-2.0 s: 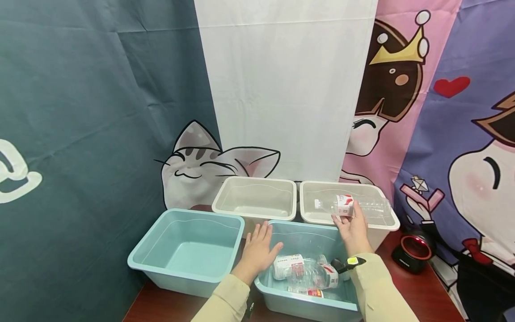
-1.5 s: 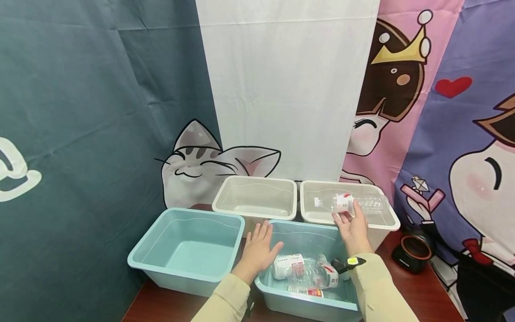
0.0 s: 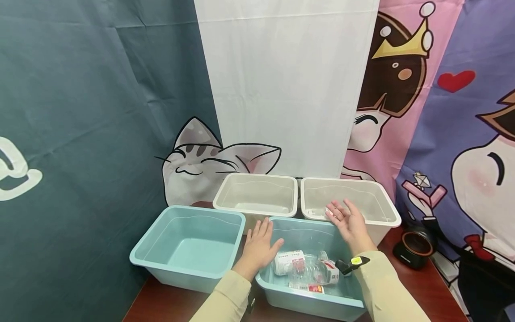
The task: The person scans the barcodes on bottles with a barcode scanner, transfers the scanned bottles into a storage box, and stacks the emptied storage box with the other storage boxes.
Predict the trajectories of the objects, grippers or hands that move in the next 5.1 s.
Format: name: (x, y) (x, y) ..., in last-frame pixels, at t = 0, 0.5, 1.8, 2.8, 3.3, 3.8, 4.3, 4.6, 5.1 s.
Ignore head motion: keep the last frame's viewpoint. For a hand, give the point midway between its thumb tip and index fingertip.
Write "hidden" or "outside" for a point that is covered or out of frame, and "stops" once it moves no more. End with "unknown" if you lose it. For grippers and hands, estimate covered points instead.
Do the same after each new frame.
clear water bottle with red and white label: (318, 271) (318, 271) (318, 271) (318, 271) (317, 272) (318, 267) (315, 260) (315, 253) (314, 244)
right hand: (345, 198) (329, 209) (307, 248) (313, 275) (313, 275) (309, 267) (307, 259) (306, 254) (307, 239)

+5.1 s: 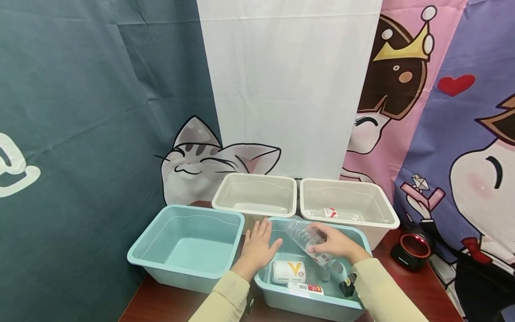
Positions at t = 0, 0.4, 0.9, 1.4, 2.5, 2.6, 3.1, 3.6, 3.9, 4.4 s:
clear water bottle with red and white label: (313, 245) (316, 239) (320, 234) (325, 229) (337, 219) (337, 219) (339, 220) stops
right hand: (307, 240) (310, 232) (317, 223) (323, 216) (337, 208) (337, 209) (338, 209) (345, 206) (347, 208) (343, 206)

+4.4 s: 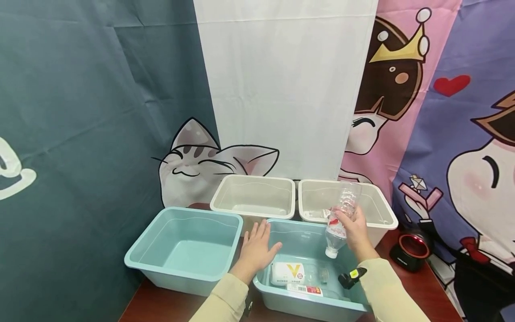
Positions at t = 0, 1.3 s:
clear water bottle with red and white label: (340, 221) (358, 209)
right hand: (341, 207) (363, 202)

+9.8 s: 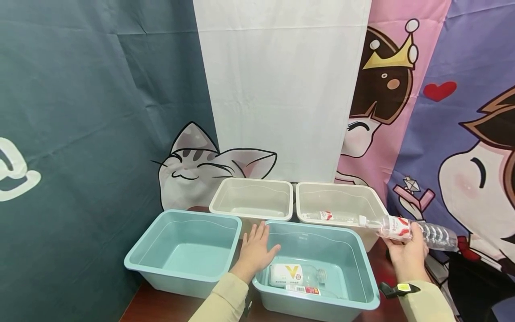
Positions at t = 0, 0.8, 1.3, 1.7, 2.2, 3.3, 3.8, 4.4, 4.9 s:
clear water bottle with red and white label: (409, 232) (377, 213) (357, 211) (351, 205) hidden hidden hidden hidden hidden
right hand: (412, 223) (382, 205) (369, 209) (369, 209) (365, 208) (325, 211) (301, 235) (295, 260) (297, 272)

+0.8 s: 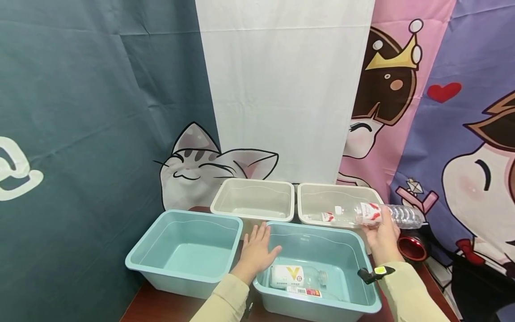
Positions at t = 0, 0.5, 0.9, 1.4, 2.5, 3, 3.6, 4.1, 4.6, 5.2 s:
clear water bottle with red and white label: (380, 215) (359, 212) (353, 206) hidden hidden hidden hidden hidden hidden hidden
bottle with white label and yellow V: (298, 277) (298, 277) (298, 277) (298, 277) (298, 277) (298, 277) (298, 277) (298, 277) (298, 276) (298, 263)
right hand: (384, 207) (372, 211) (372, 211) (367, 210) (327, 212) (303, 236) (296, 262) (298, 274) (298, 278) (295, 265)

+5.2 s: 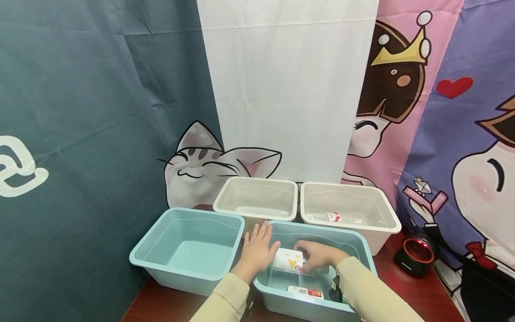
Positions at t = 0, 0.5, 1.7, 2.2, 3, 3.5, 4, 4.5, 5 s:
bottle with white label and yellow V: (299, 263) (303, 260) (311, 243) (313, 236) (322, 224) (324, 222) (337, 212) (372, 210) (412, 219)
right hand: (297, 265) (301, 263) (310, 244) (309, 236) (322, 223) (321, 221) (334, 209) (370, 206) (407, 219)

